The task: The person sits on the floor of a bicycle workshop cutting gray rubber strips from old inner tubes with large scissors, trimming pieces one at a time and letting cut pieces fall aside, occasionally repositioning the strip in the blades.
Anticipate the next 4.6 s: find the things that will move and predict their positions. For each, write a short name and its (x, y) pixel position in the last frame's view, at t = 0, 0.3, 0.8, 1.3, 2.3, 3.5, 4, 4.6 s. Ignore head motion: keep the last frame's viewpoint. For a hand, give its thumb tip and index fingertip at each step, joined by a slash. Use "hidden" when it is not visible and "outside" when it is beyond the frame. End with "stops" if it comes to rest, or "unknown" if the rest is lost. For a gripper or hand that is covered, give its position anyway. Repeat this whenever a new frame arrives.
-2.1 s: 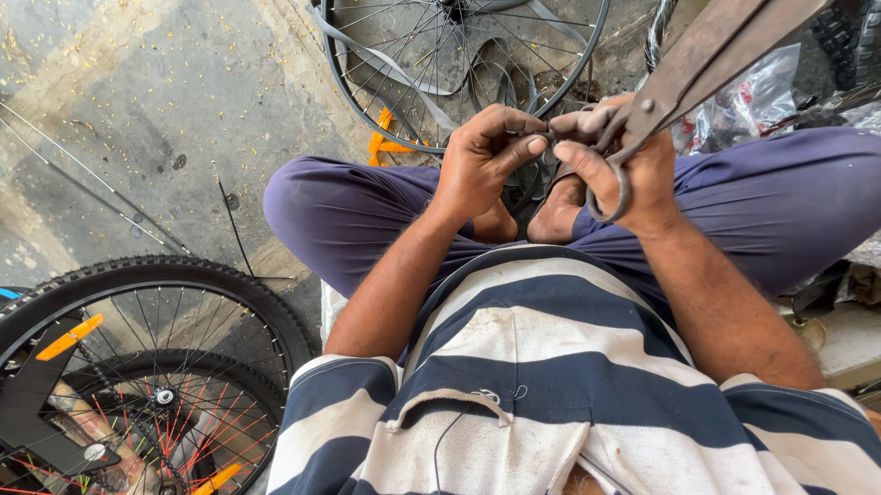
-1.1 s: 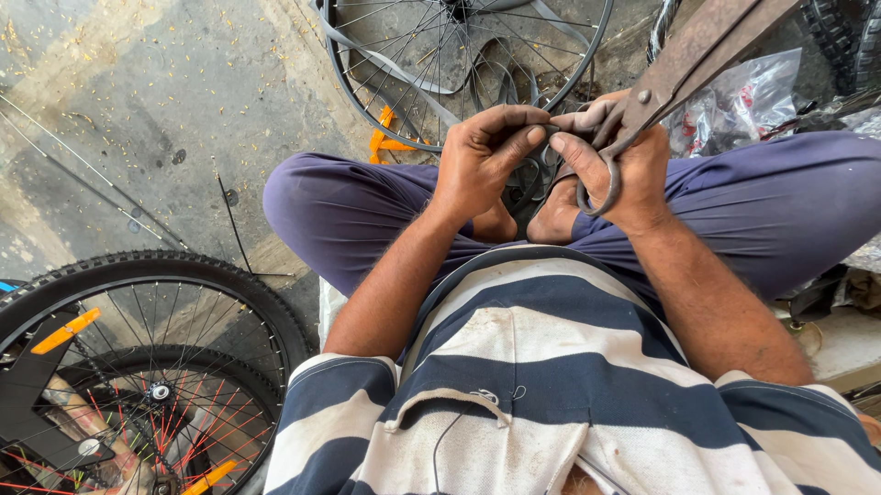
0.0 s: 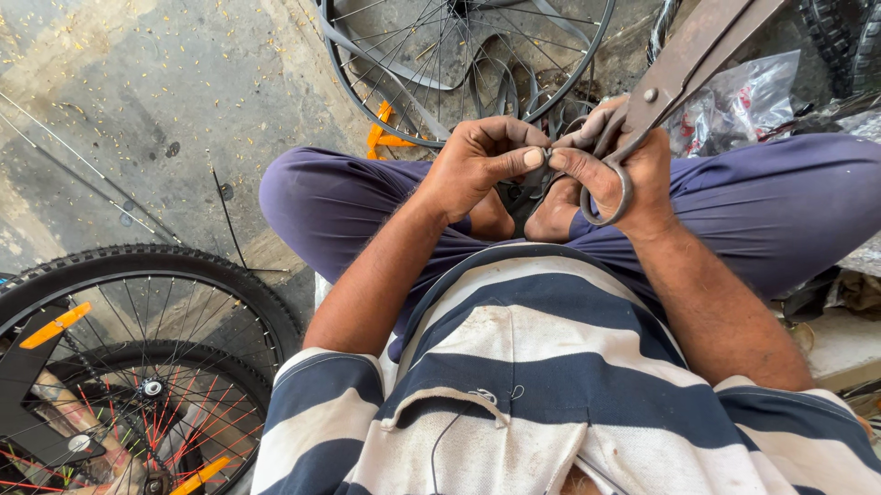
large rusty scissors: (652, 95) (654, 90) (565, 136) (563, 147) (648, 89) (572, 137) (586, 139) (567, 149)
gray rubber strip: (546, 154) (548, 157) (527, 147) (534, 127) (548, 112) (532, 144) (533, 114) (520, 121)
left hand: (538, 154)/(545, 147) (540, 160)/(553, 146) (524, 127)/(528, 113) (525, 137)/(527, 128) (534, 134)/(526, 83) (530, 124)/(513, 78) (522, 120)/(498, 90) (514, 141)/(489, 98)
right hand: (556, 153)/(588, 131) (557, 155)/(589, 131) (541, 201)/(586, 133) (561, 182)/(584, 141) (550, 147)/(584, 126) (553, 212)/(594, 148) (566, 211)/(611, 167) (567, 227)/(608, 159)

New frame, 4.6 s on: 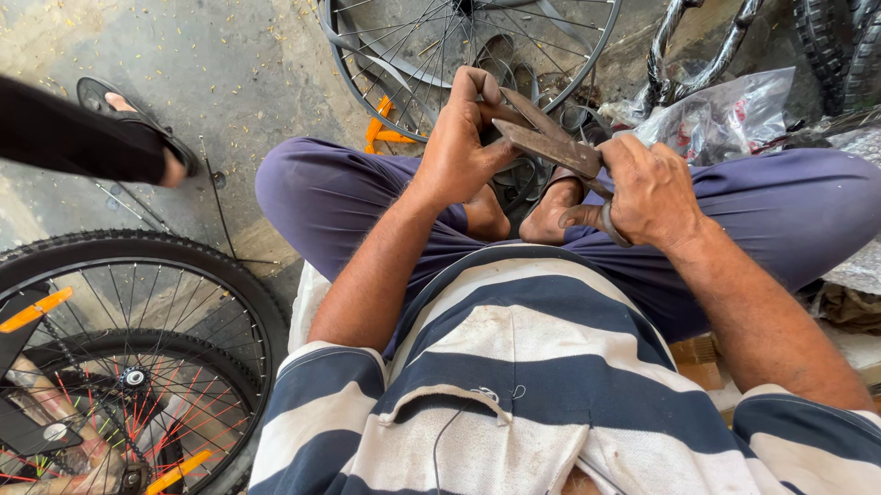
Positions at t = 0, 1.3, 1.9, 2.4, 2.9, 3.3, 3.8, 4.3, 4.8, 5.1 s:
large rusty scissors: (569, 151) (626, 87) (629, 82) (572, 85) stops
gray rubber strip: (523, 121) (526, 116) (501, 100) (481, 121) (608, 110) (525, 109) (490, 86) (525, 67) (519, 67) (512, 70)
left hand: (516, 141)/(494, 97) (514, 127)/(508, 75) (497, 109)/(503, 88) (95, 88)/(43, 64) (135, 35)/(86, 3) (459, 94)/(446, 96) (195, 43)/(198, 61) (508, 83)/(516, 59) (507, 85)/(508, 67) (510, 81)/(511, 51)
right hand: (564, 229)/(606, 164) (588, 123)/(593, 133) (610, 67)/(625, 55) (578, 162)/(576, 153) (703, 116)/(695, 87) (578, 132)/(573, 119) (723, 116)/(720, 101) (529, 81)/(530, 48) (524, 77)/(530, 51) (527, 77)/(522, 62)

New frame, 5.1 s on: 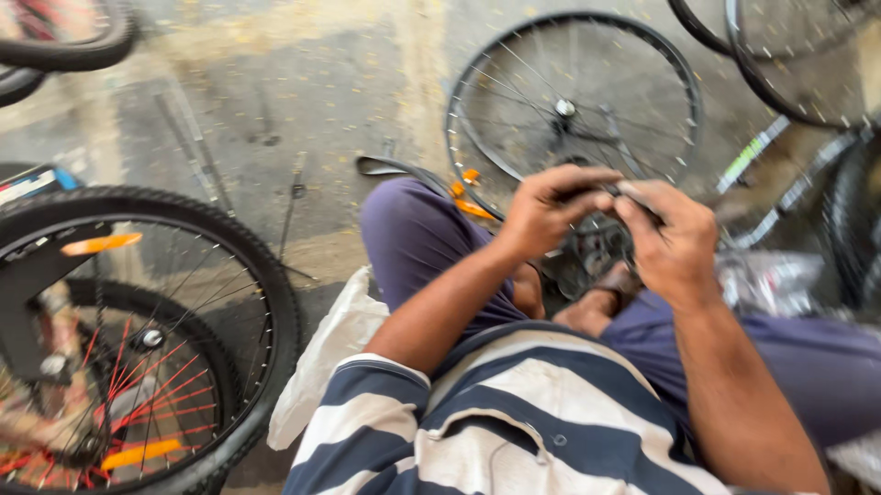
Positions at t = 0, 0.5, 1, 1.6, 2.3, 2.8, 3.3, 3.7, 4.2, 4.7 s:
large rusty scissors: (731, 211) (731, 211) (731, 211) (720, 205) (812, 187) (624, 238) (591, 224) (581, 223) (680, 231) (651, 223)
gray rubber strip: (611, 191) (613, 194) (606, 204) (560, 199) (575, 187) (583, 193) (559, 168) (563, 150) (580, 169) (584, 206)
left hand: (606, 199)/(612, 177) (605, 197)/(608, 186) (594, 205)/(598, 192) (559, 186)/(565, 182) (574, 175)/(583, 170) (585, 195)/(591, 190) (566, 159)/(574, 154) (574, 142)/(582, 139) (579, 158)/(589, 149) (585, 183)/(595, 171)
right hand: (624, 200)/(623, 188) (619, 199)/(625, 189) (626, 203)/(634, 199) (667, 212)/(725, 224) (830, 154)/(847, 169) (633, 206)/(583, 229) (645, 220)/(591, 222) (587, 248)/(572, 223) (617, 268)/(619, 235) (577, 277)/(645, 220)

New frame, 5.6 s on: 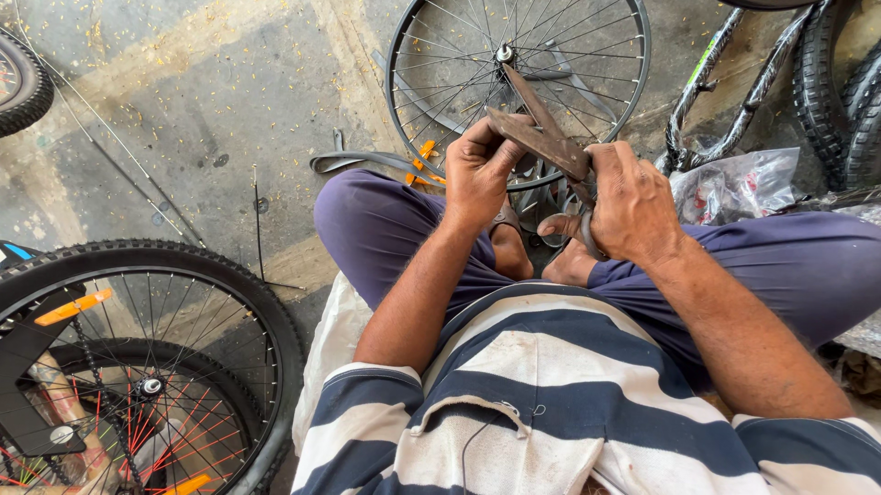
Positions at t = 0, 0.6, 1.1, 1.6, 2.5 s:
large rusty scissors: (564, 155) (624, 122) (648, 97) (594, 128) (575, 168)
gray rubber strip: (526, 159) (536, 151) (551, 171) (563, 167) (530, 171)
left hand: (524, 137)/(529, 124) (529, 146)/(526, 132) (554, 191)/(544, 183) (559, 183)/(567, 153) (531, 147)/(538, 133)
right hand: (540, 232)/(590, 158) (564, 177)/(584, 168) (573, 173)/(588, 149) (576, 171)/(589, 143) (554, 228)/(596, 166)

